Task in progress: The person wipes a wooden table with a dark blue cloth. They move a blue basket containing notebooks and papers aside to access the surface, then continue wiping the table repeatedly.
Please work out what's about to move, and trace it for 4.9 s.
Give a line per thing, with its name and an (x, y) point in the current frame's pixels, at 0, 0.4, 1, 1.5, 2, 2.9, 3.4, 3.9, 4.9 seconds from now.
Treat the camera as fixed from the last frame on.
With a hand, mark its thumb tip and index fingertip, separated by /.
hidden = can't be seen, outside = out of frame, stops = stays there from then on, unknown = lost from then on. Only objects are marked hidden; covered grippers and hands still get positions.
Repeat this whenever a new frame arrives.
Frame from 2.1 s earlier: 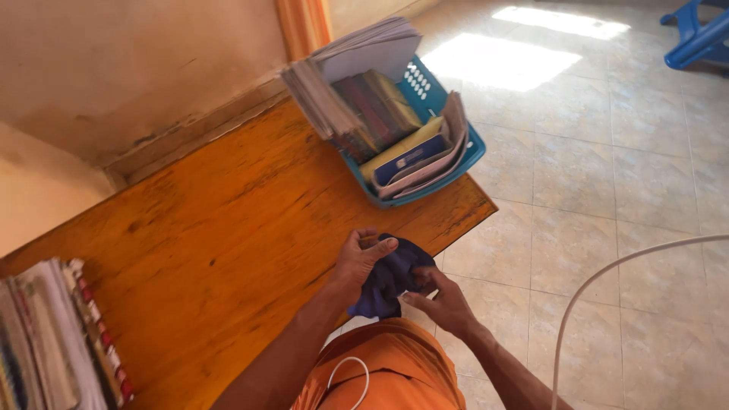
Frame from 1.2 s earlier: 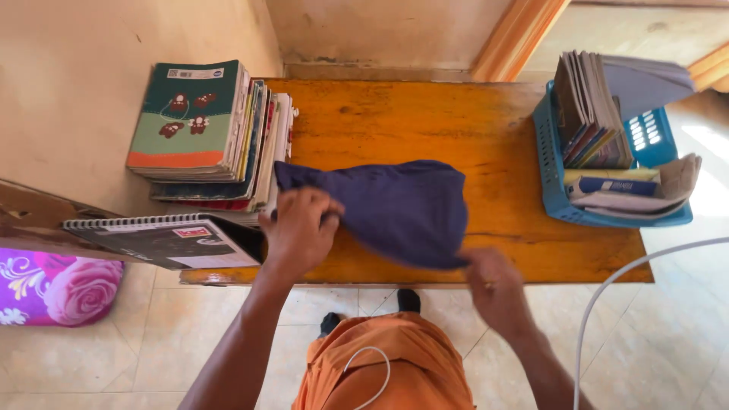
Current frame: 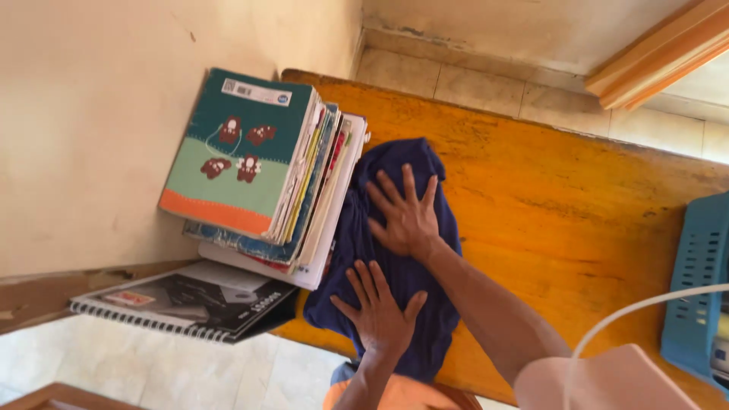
dark blue cloth: (390, 260) (395, 279) (420, 273) (392, 258) (415, 254) (390, 249) (395, 241) (405, 249) (391, 253)
left hand: (423, 293)/(370, 264) (421, 301)/(369, 266) (455, 307)/(408, 255) (446, 312)/(391, 256) (447, 312)/(395, 252) (449, 306)/(397, 249) (444, 304)/(395, 248) (446, 304)/(398, 248) (442, 300)/(393, 252)
right hand: (370, 229)/(367, 190) (388, 273)/(383, 233) (411, 267)/(407, 239) (362, 243)/(361, 200) (416, 208)/(438, 171) (369, 226)/(369, 190) (376, 204)/(386, 166) (400, 224)/(413, 185) (372, 246)/(365, 209)

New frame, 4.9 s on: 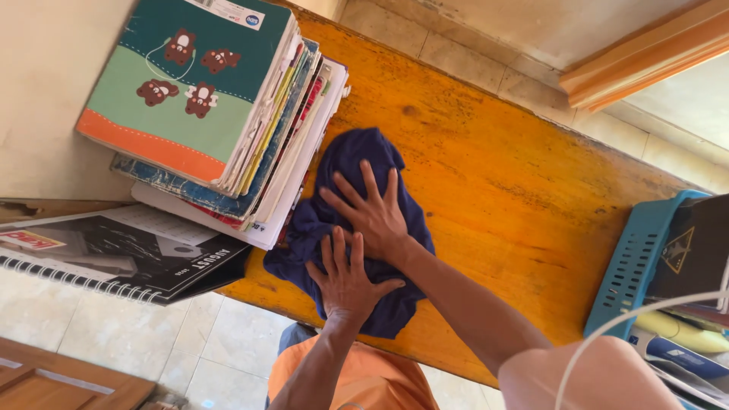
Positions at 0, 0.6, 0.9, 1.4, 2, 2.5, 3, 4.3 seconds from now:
dark blue cloth: (353, 236) (351, 237) (368, 230) (374, 244) (370, 246) (359, 251) (355, 243) (367, 246)
right hand: (334, 227)/(329, 187) (331, 227)/(321, 189) (369, 186)/(375, 146) (393, 228)/(399, 187) (377, 228)/(386, 187) (350, 241)/(348, 200) (337, 225)/(335, 184) (351, 238)/(351, 197)

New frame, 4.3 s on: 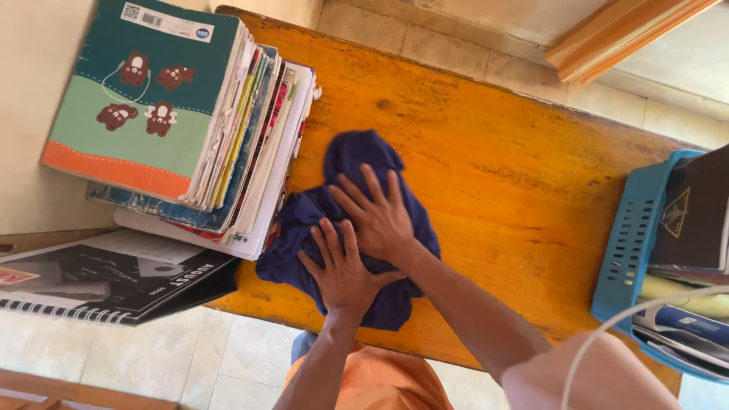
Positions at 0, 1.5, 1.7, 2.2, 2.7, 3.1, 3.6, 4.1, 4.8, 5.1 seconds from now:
dark blue cloth: (353, 233) (360, 193) (353, 210) (350, 179) (369, 137) (359, 109) (342, 83) (326, 63) stops
left hand: (405, 278)/(343, 221) (404, 250)/(342, 204) (405, 247)/(343, 198) (408, 222)/(347, 173) (420, 187)/(363, 146) (407, 149)/(365, 121) (409, 111)/(368, 87) (414, 100)/(365, 67) (411, 100)/(377, 73) (407, 97)/(373, 69)
right hand: (336, 227)/(332, 186) (349, 136)/(358, 93) (337, 203)/(325, 162) (328, 157)/(325, 116) (351, 77)/(350, 34) (320, 66)/(298, 36) (296, 44)/(265, 36) (255, 37)/(233, 31) (216, 28)/(191, 18) (238, 27)/(216, 15)

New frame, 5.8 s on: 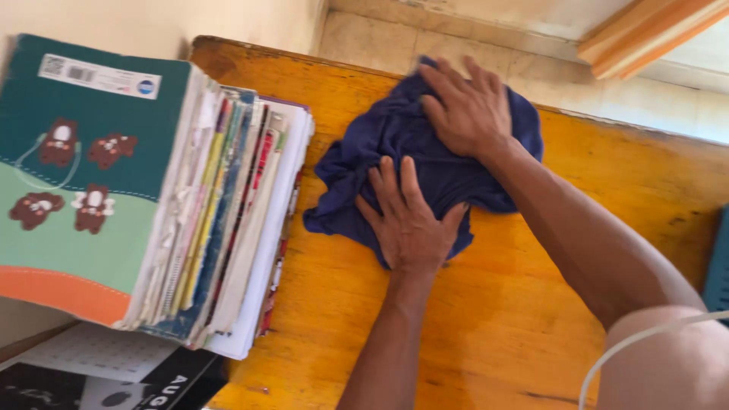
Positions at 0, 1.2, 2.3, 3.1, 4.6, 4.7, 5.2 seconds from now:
dark blue cloth: (419, 159) (444, 215) (374, 259) (347, 309) (387, 340) (410, 339) (366, 336)
left hand: (465, 206)/(405, 159) (472, 282)/(408, 221) (413, 313)/(351, 261) (375, 350)/(301, 297) (382, 356)/(315, 294) (387, 365)/(326, 294) (388, 359)/(325, 296)
right hand: (426, 101)/(426, 65) (457, 151)/(500, 110) (359, 176)/(385, 135) (320, 288)/(305, 250) (437, 315)/(477, 281) (476, 301)/(524, 281) (382, 322)/(381, 283)

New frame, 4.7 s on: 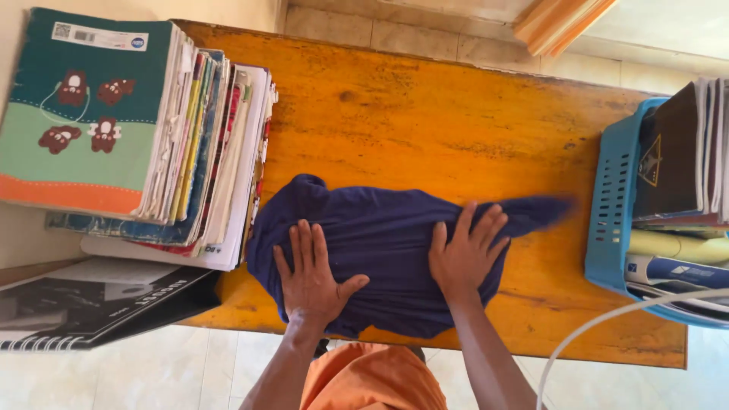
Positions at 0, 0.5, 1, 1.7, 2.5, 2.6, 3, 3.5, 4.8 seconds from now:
dark blue cloth: (385, 256) (349, 257) (334, 245) (317, 241) (349, 230) (360, 229) (325, 234) (374, 247) (359, 259)
left hand: (368, 278)/(312, 225) (368, 274)/(312, 227) (366, 274)/(305, 231) (358, 278)/(292, 230) (352, 263)/(295, 226) (353, 264)/(297, 224) (353, 263)/(298, 223) (355, 267)/(302, 223) (358, 261)/(308, 223)
right hand: (436, 224)/(471, 201) (361, 246)/(358, 213) (307, 208)/(302, 176) (290, 214)/(286, 178) (381, 178)/(403, 142) (410, 184)/(441, 150) (309, 191)/(329, 153) (424, 213)/(467, 187) (382, 249)/(409, 214)

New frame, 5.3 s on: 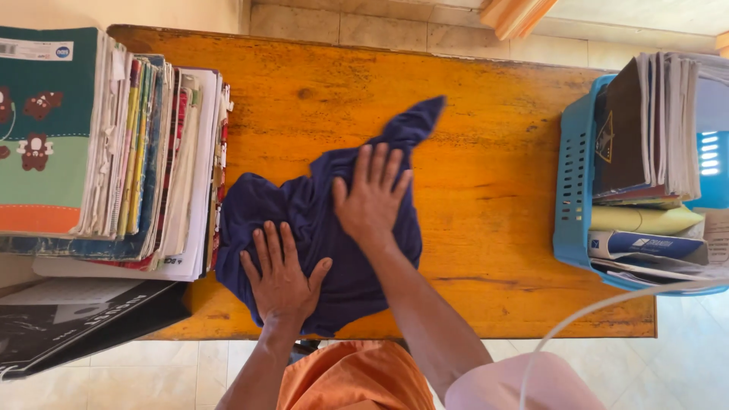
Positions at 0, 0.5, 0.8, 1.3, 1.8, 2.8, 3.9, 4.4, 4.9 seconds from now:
dark blue cloth: (325, 233) (346, 247) (312, 237) (341, 243) (302, 249) (338, 244) (342, 197) (412, 287) (357, 282)
left hand: (328, 259)/(281, 224) (328, 261)/(279, 222) (327, 260)/(278, 223) (329, 265)/(278, 222) (331, 276)/(281, 227) (314, 247)/(258, 221) (356, 171)/(318, 134) (389, 290)/(348, 254) (360, 295)/(333, 258)
right hand: (340, 180)/(376, 146) (391, 213)/(430, 185) (305, 182)/(332, 146) (387, 206)/(424, 177) (296, 228)/(298, 191) (379, 217)/(412, 183) (337, 242)/(366, 212) (458, 276)/(502, 261) (366, 267)/(403, 242)

